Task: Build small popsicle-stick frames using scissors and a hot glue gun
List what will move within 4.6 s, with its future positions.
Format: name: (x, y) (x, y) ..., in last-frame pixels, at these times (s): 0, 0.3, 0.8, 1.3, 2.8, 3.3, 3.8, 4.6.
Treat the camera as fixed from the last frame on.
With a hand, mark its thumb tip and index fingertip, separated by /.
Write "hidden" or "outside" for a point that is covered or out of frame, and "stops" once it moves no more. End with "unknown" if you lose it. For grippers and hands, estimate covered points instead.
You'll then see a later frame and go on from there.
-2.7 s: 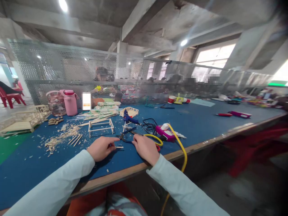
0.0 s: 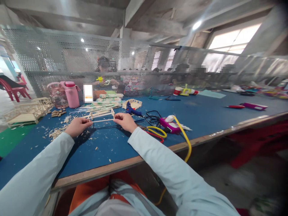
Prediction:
left hand: (94, 123)/(90, 128) (94, 123)/(90, 128) (94, 121)/(92, 126) (94, 121)/(92, 124) (92, 119)/(94, 119) (96, 120)/(94, 123) (95, 120)/(93, 123) (95, 120)/(94, 121)

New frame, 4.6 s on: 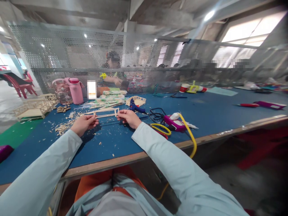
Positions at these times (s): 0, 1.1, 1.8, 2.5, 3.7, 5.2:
thin wooden stick: (107, 116) (106, 115) (108, 121) (104, 126) (103, 116) (106, 115)
left hand: (98, 116)/(98, 117) (98, 117)/(97, 115) (93, 113)/(94, 115) (99, 112)/(97, 110) (98, 115)/(94, 110) (98, 116)/(93, 110)
right hand: (118, 114)/(118, 114) (118, 116)/(117, 114) (117, 115)/(117, 114) (110, 125)/(109, 126) (108, 114)/(107, 116) (116, 113)/(117, 114)

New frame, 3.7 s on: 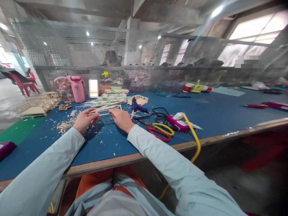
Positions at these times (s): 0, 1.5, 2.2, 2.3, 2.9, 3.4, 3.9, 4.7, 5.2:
thin wooden stick: (104, 115) (107, 114) (107, 114) (107, 114) (108, 111) (109, 116) (109, 120) stops
blue hot glue gun: (138, 107) (138, 107) (138, 107) (138, 107) (138, 107) (138, 107) (138, 107) (135, 105) (148, 92)
left hand: (100, 114)/(96, 109) (99, 114)/(95, 109) (101, 116)/(96, 109) (101, 115)/(96, 109) (98, 112)/(95, 105) (101, 118)/(98, 112) (99, 123)/(99, 112) stops
right hand: (110, 113)/(109, 115) (118, 112)/(118, 113) (118, 112)/(119, 113) (118, 112)/(119, 113) (119, 111)/(120, 110) (119, 115)/(119, 115) (119, 118)/(119, 119) (137, 111)/(137, 107) (143, 96)/(144, 97)

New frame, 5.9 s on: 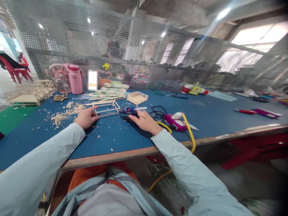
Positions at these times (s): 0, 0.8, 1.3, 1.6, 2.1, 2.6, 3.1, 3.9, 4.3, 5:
wooden stick frame: (107, 107) (107, 108) (107, 107) (108, 107) (101, 103) (100, 105) (99, 106) (99, 104) (101, 107) (103, 108)
blue hot glue gun: (131, 112) (131, 112) (132, 112) (134, 108) (134, 90) (122, 84) (111, 88) (108, 87) (117, 88) (138, 91)
left hand: (98, 117)/(98, 107) (99, 117)/(98, 107) (100, 116)/(98, 106) (101, 114)/(98, 106) (99, 105)/(96, 100) (91, 101)/(91, 98) (91, 99)/(92, 98) (93, 95)/(91, 102) (97, 103)/(97, 110) (90, 105)/(91, 107)
right hand: (129, 115)/(132, 117) (129, 116)/(132, 118) (130, 116)/(132, 117) (133, 112)/(133, 113) (126, 97)/(128, 96) (120, 92)/(119, 95) (112, 96)/(112, 101) (110, 94)/(110, 100) (120, 94)/(119, 101) (136, 98)/(138, 101)

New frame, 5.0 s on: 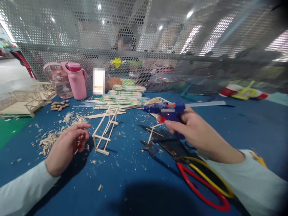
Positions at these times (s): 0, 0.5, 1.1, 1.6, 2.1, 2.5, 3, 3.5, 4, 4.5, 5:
wooden stick frame: (106, 130) (107, 129) (107, 129) (107, 130) (107, 130) (106, 130) (107, 131) (107, 130) (106, 131) (112, 128) (113, 133)
blue hot glue gun: (167, 112) (134, 120) (130, 118) (129, 118) (129, 120) (132, 119) (172, 98) (162, 113) stops
left hand: (86, 129)/(91, 127) (98, 132)/(97, 136) (99, 132)/(97, 137) (99, 132)/(98, 136) (99, 131)/(98, 137) (99, 131)/(98, 137) (98, 133)/(97, 140) (99, 133)/(98, 139) (102, 125)/(101, 136) (113, 141)/(108, 145) (114, 153)/(112, 147)
right hand: (162, 120)/(164, 124) (138, 122)/(137, 125) (134, 120)/(136, 125) (133, 120)/(136, 125) (134, 122)/(136, 125) (136, 122)/(136, 125) (169, 103)/(169, 100) (122, 123)/(122, 125) (109, 119)/(112, 124) (115, 121)/(117, 126) (117, 135)/(115, 135)

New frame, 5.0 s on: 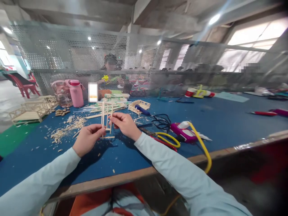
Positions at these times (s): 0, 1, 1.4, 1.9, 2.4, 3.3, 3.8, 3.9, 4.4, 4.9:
left hand: (108, 128)/(107, 130) (108, 129)/(106, 130) (107, 130)/(106, 131) (105, 133)/(104, 133) (105, 134)/(104, 135) (106, 135)/(105, 135) (106, 135)/(104, 134) (104, 131)/(101, 127) (106, 116)/(106, 115) (106, 117)/(109, 114)
right hand: (109, 118)/(108, 121) (109, 119)/(107, 120) (110, 119)/(107, 121) (107, 125)/(106, 126) (107, 126)/(106, 127) (107, 126)/(106, 128) (108, 128)/(108, 130) stops

